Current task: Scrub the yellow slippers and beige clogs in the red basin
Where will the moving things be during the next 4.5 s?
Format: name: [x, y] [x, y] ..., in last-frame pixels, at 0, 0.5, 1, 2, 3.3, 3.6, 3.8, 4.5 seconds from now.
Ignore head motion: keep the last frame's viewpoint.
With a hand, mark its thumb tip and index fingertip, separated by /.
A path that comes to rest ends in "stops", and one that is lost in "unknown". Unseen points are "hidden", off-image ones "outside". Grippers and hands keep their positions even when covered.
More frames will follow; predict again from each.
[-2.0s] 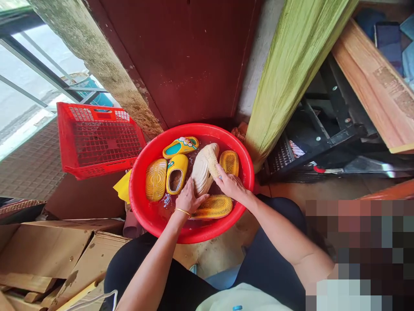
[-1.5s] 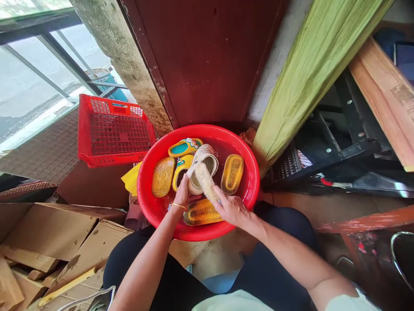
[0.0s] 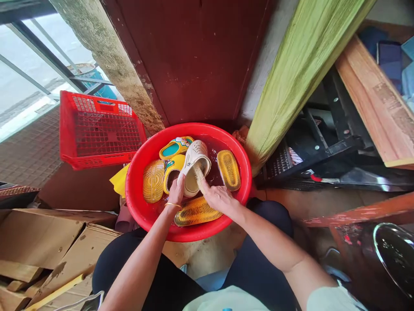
cream scrubbing brush: [200, 177] [215, 165] [194, 169] [212, 160] [186, 165] [183, 171] [207, 158] [176, 175]
beige clog: [191, 171] [189, 172] [193, 176] [193, 175] [196, 168] [192, 166] [190, 171] [184, 165]
right hand: [209, 195]/[202, 178] [218, 182]/[219, 166] [205, 188]/[202, 174] [214, 177]/[215, 163] [203, 186]/[197, 171] [196, 191]/[191, 174] [207, 176]/[208, 161] [193, 195]/[183, 183]

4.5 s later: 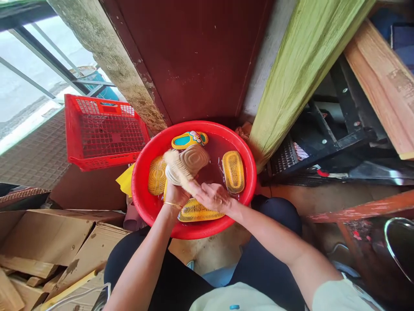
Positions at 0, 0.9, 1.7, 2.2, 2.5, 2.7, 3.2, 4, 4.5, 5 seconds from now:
cream scrubbing brush: [181, 173] [214, 158] [210, 160] [209, 156] [211, 152] [216, 151] [188, 169] [206, 156] [197, 183] [198, 183]
beige clog: [190, 162] [211, 166] stops
yellow slipper with blue insole: [201, 211] [201, 211] [201, 211] [206, 208] [206, 200] [204, 192] [192, 184] [187, 180] [184, 174] [187, 174]
left hand: [179, 172]/[189, 168] [187, 186]/[182, 180] [203, 203]/[200, 188] [205, 224]/[207, 194] [204, 213]/[207, 191] [197, 201]/[201, 185] [200, 189]/[200, 179] [182, 175]/[191, 174] [178, 173]/[187, 171] [178, 171]/[191, 170]
right hand: [198, 193]/[188, 181] [222, 172]/[220, 158] [217, 176]/[214, 162] [217, 173]/[213, 160] [217, 169]/[218, 154] [221, 168]/[222, 152] [204, 188]/[197, 174] [216, 176]/[212, 160] [203, 196]/[200, 182] [196, 185]/[194, 175]

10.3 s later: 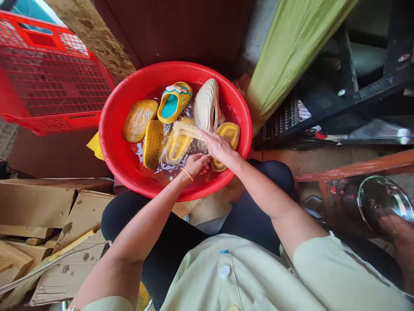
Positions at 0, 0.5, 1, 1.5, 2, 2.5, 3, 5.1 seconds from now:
cream scrubbing brush: [188, 130] [214, 121] [211, 89] [188, 109] [184, 131] [194, 120] [185, 132] [193, 123]
yellow slipper with blue insole: [226, 143] [224, 150] [213, 143] [176, 126] [183, 140] [184, 139] [181, 142] [184, 143]
left hand: [209, 156]/[207, 160] [221, 168]/[217, 164] [199, 153]/[196, 149] [169, 142]/[166, 138] [180, 153]/[179, 147] [181, 153]/[177, 151] [172, 144]/[178, 144] [192, 158]/[186, 155]
right hand: [210, 143]/[199, 129] [227, 133]/[225, 114] [223, 118]/[229, 90] [205, 125]/[203, 104] [201, 144]/[197, 132] [203, 134]/[202, 122] [201, 147]/[198, 134] [205, 139]/[207, 128]

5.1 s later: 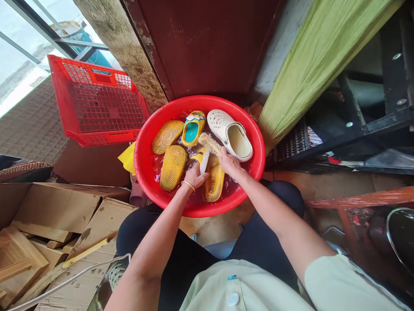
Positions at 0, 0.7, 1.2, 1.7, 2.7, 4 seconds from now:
cream scrubbing brush: [211, 145] [215, 143] [217, 142] [211, 143] [194, 151] [200, 155]
right hand: [221, 159]/[223, 150] [220, 158]/[223, 153] [222, 154]/[226, 145] [219, 157]/[223, 147] [212, 164]/[209, 151] [218, 168]/[213, 155]

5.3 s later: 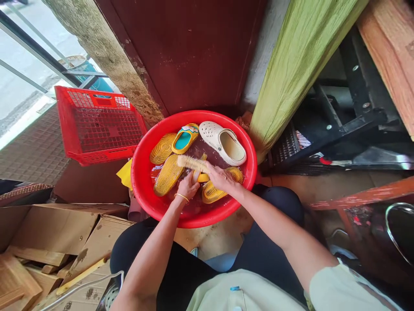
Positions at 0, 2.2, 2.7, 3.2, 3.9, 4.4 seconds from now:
cream scrubbing brush: [193, 164] [210, 158] [184, 162] [182, 174] [210, 150] [206, 152]
yellow slipper with blue insole: [199, 173] [187, 171] [187, 171] [184, 169] [190, 168] [209, 174]
left hand: [201, 185]/[197, 175] [181, 170]/[188, 171] [191, 176]/[198, 181] [194, 176]/[201, 174] [200, 178]/[203, 183] [178, 162]/[173, 156]
right hand: [211, 174]/[207, 161] [221, 168]/[218, 158] [202, 176]/[198, 161] [202, 184]/[196, 172] [218, 163]/[219, 152] [221, 164]/[219, 152]

